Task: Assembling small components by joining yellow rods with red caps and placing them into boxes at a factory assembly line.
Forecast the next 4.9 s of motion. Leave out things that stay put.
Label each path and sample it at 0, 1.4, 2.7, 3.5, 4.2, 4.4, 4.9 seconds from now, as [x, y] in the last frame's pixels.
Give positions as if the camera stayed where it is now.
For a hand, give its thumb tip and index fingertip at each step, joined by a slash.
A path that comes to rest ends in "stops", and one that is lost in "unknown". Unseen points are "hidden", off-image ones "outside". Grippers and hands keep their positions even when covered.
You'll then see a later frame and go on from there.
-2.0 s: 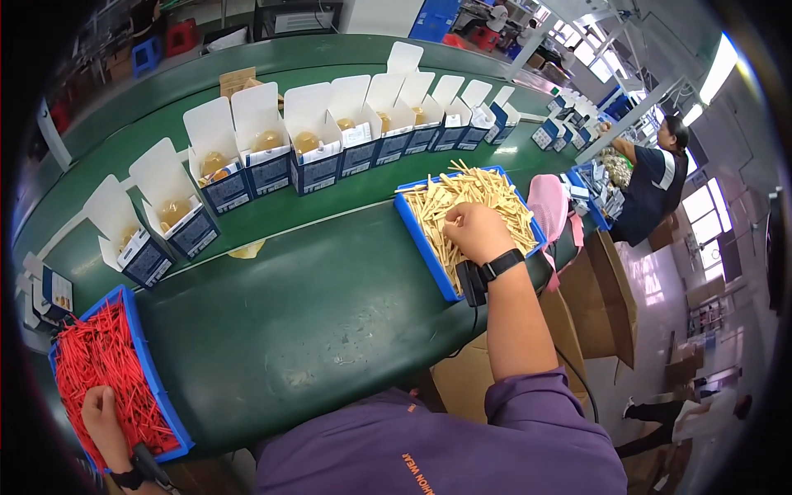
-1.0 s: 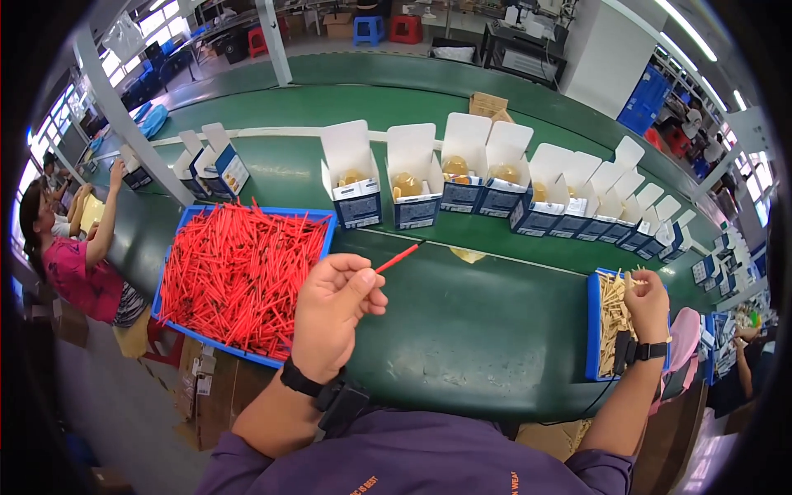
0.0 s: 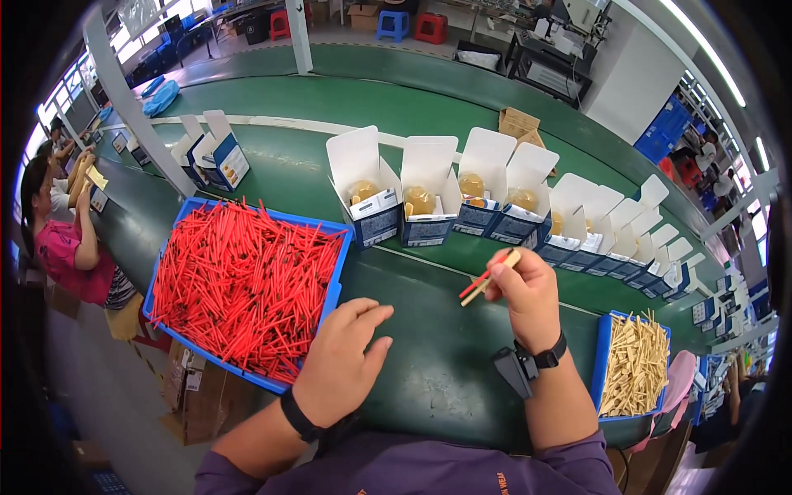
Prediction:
small red brush: [476, 283] hidden hidden hidden [414, 192] stops
flat wooden chisel stick: [491, 277] hidden hidden hidden [393, 198] stops
small red brush: hidden hidden hidden [482, 309] [461, 316] [486, 339] [490, 306]
flat wooden chisel stick: hidden hidden hidden [510, 353] [501, 327] [506, 338] [500, 309]
left hand: [385, 340]/[384, 306] [424, 406]/[435, 383] [247, 293]/[255, 281] [483, 330]/[485, 327] [474, 317]/[476, 314] [476, 341]/[478, 334] [479, 320]/[480, 312]
right hand: [489, 269]/[484, 268] [445, 209]/[443, 211] [618, 334]/[620, 339] [504, 358]/[508, 335] [485, 329]/[491, 312] [498, 336]/[501, 320] [501, 312]/[504, 300]

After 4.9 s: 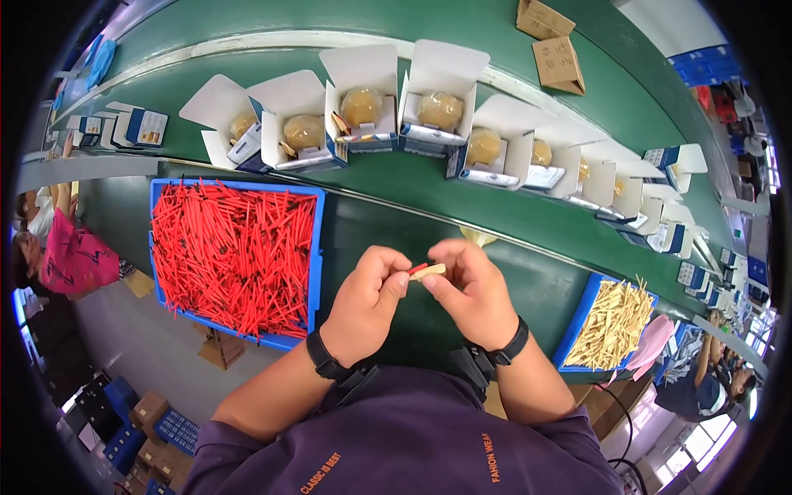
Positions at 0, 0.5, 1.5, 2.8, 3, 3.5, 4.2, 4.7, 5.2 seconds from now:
small red brush: [417, 269] [421, 264] [396, 137] hidden hidden hidden hidden [319, 102] [319, 102]
flat wooden chisel stick: [427, 272] [424, 269] [399, 143] hidden hidden hidden [317, 103] stops
small red brush: hidden hidden hidden hidden hidden hidden [297, 271] [344, 253] [349, 259]
flat wooden chisel stick: hidden hidden hidden hidden hidden hidden hidden [362, 294] [361, 251]
left hand: [403, 281]/[407, 272] [382, 267]/[387, 247] [318, 290]/[313, 270] [297, 322]/[285, 301] [289, 297]/[282, 273] [258, 273]/[257, 259] [279, 260]/[300, 238] [327, 241]/[347, 224] [321, 246]/[338, 243]
right hand: [425, 279]/[431, 265] [421, 254]/[425, 246] [410, 124]/[411, 126] [367, 114]/[368, 110] [363, 128]/[359, 106] [597, 312]/[602, 304] [616, 316]/[619, 313] [387, 278]/[386, 272] [367, 257]/[366, 242]

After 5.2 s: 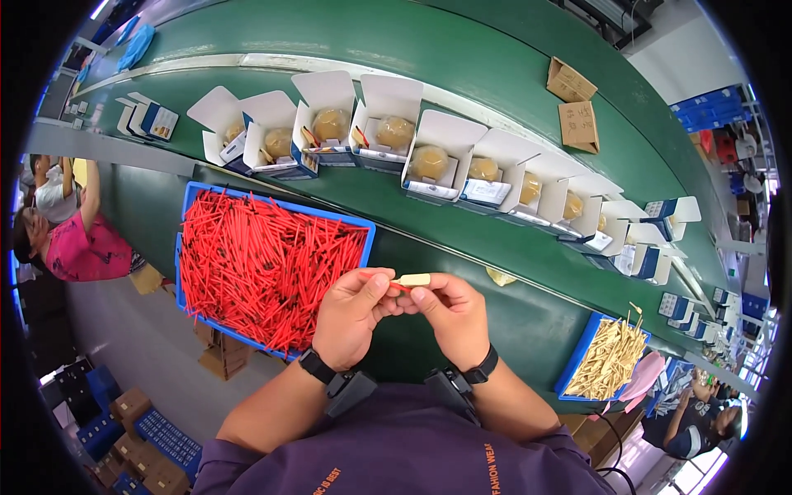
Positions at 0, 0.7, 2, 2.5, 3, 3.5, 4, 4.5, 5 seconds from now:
small red brush: [398, 287] [404, 289] [399, 165] hidden hidden hidden [335, 143] stops
flat wooden chisel stick: [410, 281] [413, 274] [398, 168] hidden hidden hidden hidden [326, 143] [326, 143]
small red brush: hidden hidden hidden hidden hidden [270, 300] [371, 285] [383, 289] [392, 286]
flat wooden chisel stick: hidden hidden hidden [631, 299] [615, 287] [618, 292] [394, 323] [387, 316] [387, 275]
left hand: [374, 273]/[388, 272] [389, 292]/[393, 284] [336, 316]/[329, 293] [275, 264]/[271, 263] [281, 278]/[276, 272] [273, 300]/[273, 295] [363, 285]/[370, 281] [382, 302]/[388, 299] [376, 290]/[380, 287]
right hand: [416, 286]/[415, 273] [410, 274]/[410, 268] [398, 172]/[398, 166] [566, 300]/[570, 290] [616, 298]/[617, 292] [625, 296]/[626, 295] [391, 319]/[394, 302] [392, 307]/[396, 283] [393, 287]/[394, 261]

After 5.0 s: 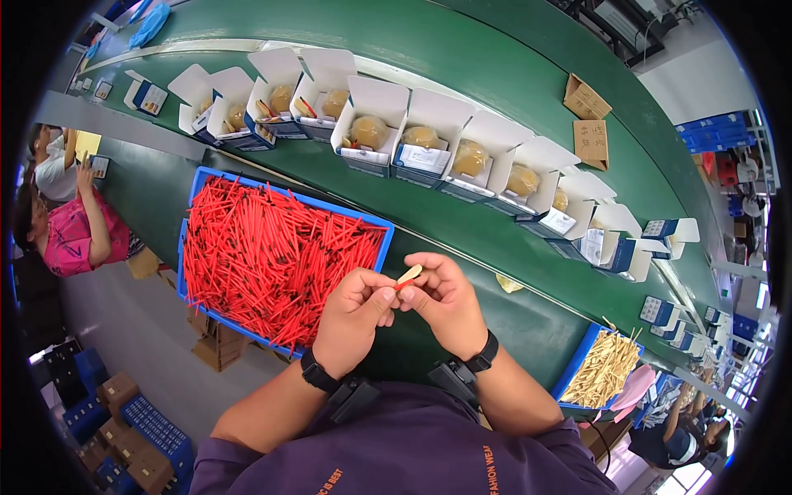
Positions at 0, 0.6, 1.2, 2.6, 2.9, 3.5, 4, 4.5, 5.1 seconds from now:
small red brush: [403, 286] [388, 283] [381, 282] hidden hidden hidden hidden hidden hidden
flat wooden chisel stick: [407, 276] [393, 280] [374, 278] hidden hidden hidden hidden hidden hidden
open blue and white box: [471, 162] [471, 162] [471, 162] [471, 162] [471, 162] [471, 162] [471, 162] [387, 120] [410, 131]
open blue and white box: [594, 241] [594, 241] [594, 241] [594, 241] [594, 241] [594, 241] [594, 241] [594, 241] [582, 222]
open blue and white box: [629, 256] [629, 256] [629, 256] [629, 256] [629, 256] [629, 256] [629, 256] [601, 237] [592, 230]
left hand: [388, 290]/[391, 287] [377, 289]/[378, 284] [370, 292]/[371, 281] [312, 329]/[308, 317] [343, 327]/[343, 309] [297, 297]/[306, 282] [426, 270]/[432, 225] [423, 154]/[407, 140] [444, 160]/[428, 167]
right hand: [404, 287]/[406, 262] [394, 282]/[388, 272] [385, 273]/[383, 276] [379, 156]/[390, 156] [368, 144]/[380, 144] [583, 323]/[588, 316] [581, 285]/[598, 270] [576, 250]/[587, 241] [567, 239]/[564, 244]

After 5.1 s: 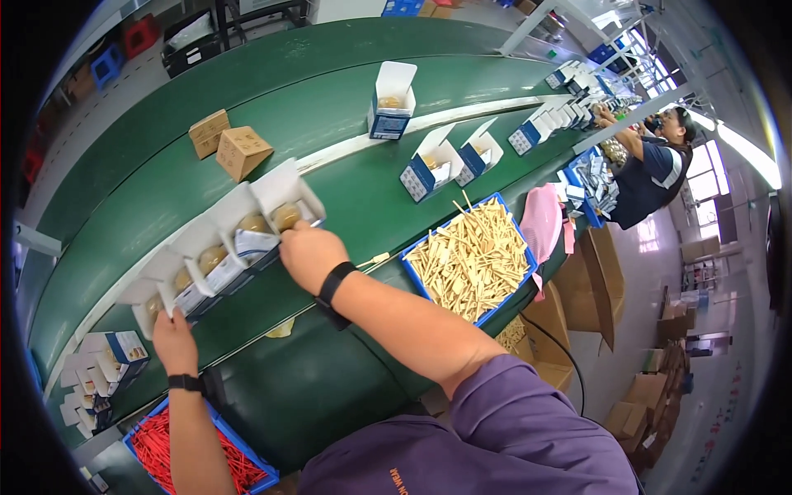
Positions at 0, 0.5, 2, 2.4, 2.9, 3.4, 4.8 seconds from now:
flat wooden chisel stick: [374, 260] [374, 260] [335, 277] [296, 298] [281, 323] [286, 329] [259, 389]
flat wooden chisel stick: hidden hidden [405, 252] [320, 332] [281, 337] [354, 323] [333, 330]
open blue and white box: [153, 309] [227, 238] [293, 216] stops
open blue and white box: [184, 286] [276, 223] [338, 199] stops
open blue and white box: [218, 265] [318, 212] [377, 192] stops
open blue and white box: [254, 236] [363, 195] [420, 180] stops
open blue and white box: [292, 212] [400, 180] [453, 168] stops
left hand: [174, 308]/[177, 319] [254, 243]/[249, 256] [325, 292]/[320, 289] [292, 313]/[299, 316] [276, 343]/[285, 342] [285, 348]/[299, 345] [242, 390]/[238, 388]
right hand: [284, 245]/[292, 247] [387, 211]/[395, 215] [406, 257]/[403, 251] [337, 332]/[327, 323] [294, 328]/[290, 323] [360, 312]/[355, 300] [252, 390]/[247, 386]

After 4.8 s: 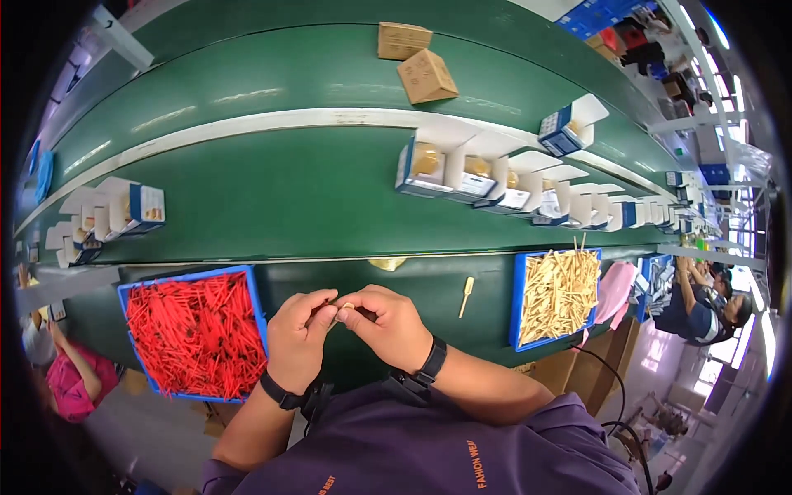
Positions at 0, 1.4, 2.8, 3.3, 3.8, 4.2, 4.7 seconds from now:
flat wooden chisel stick: [340, 312] [420, 178] [348, 167] stops
small red brush: [334, 307] [416, 177] [349, 172] stops
flat wooden chisel stick: [467, 296] hidden hidden [471, 283] [365, 332] [360, 284] [398, 171]
small red brush: hidden hidden hidden hidden [261, 329] [349, 291] [394, 169]
left hand: [330, 308]/[326, 305] [327, 287]/[313, 260] [238, 338]/[231, 326] [233, 346]/[224, 336] [245, 325]/[242, 320] [339, 298]/[340, 295] [325, 286]/[319, 272]
right hand: [341, 313]/[337, 306] [427, 182]/[433, 177] [458, 208]/[462, 204] [470, 287]/[477, 274] [364, 331]/[366, 322] [357, 289]/[353, 278] [409, 170]/[411, 164]

